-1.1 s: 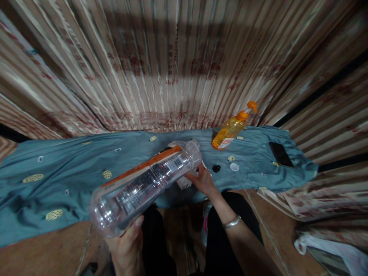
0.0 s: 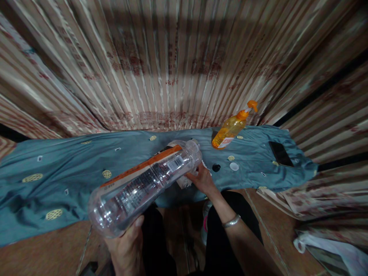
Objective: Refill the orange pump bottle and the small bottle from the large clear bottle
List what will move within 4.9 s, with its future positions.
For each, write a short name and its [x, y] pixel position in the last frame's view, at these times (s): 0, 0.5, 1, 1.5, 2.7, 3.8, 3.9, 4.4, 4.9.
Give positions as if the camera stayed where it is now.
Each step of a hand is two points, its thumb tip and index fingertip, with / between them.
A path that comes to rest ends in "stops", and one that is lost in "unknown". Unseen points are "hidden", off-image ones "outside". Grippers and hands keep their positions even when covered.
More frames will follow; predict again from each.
large clear bottle with orange label: [143, 185] [143, 185] [143, 185] [143, 185] [144, 185] [148, 179] stops
left hand: [141, 209]/[118, 197] [141, 209]/[121, 200] [142, 210]/[121, 199] [142, 210]/[118, 196] [143, 210]/[113, 194] [142, 204]/[113, 181] [142, 204]/[112, 180] [142, 204]/[110, 181] [143, 208]/[110, 186]

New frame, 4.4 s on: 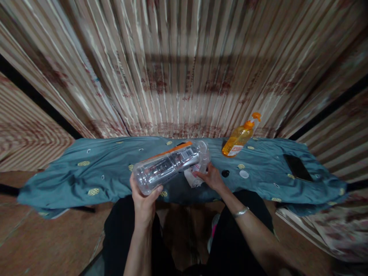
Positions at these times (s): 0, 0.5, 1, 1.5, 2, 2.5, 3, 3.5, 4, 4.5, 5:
large clear bottle with orange label: [166, 167] [167, 167] [165, 170] [165, 172] [165, 172] [165, 172] [164, 173] [161, 173] stops
left hand: [161, 185]/[139, 167] [162, 187]/[138, 170] [160, 189]/[137, 173] [162, 191]/[134, 176] [162, 192]/[136, 176] [163, 193]/[135, 177] [163, 193]/[136, 175] [160, 192]/[138, 174] [160, 190]/[137, 173] [161, 190]/[138, 172] [162, 189]/[140, 171]

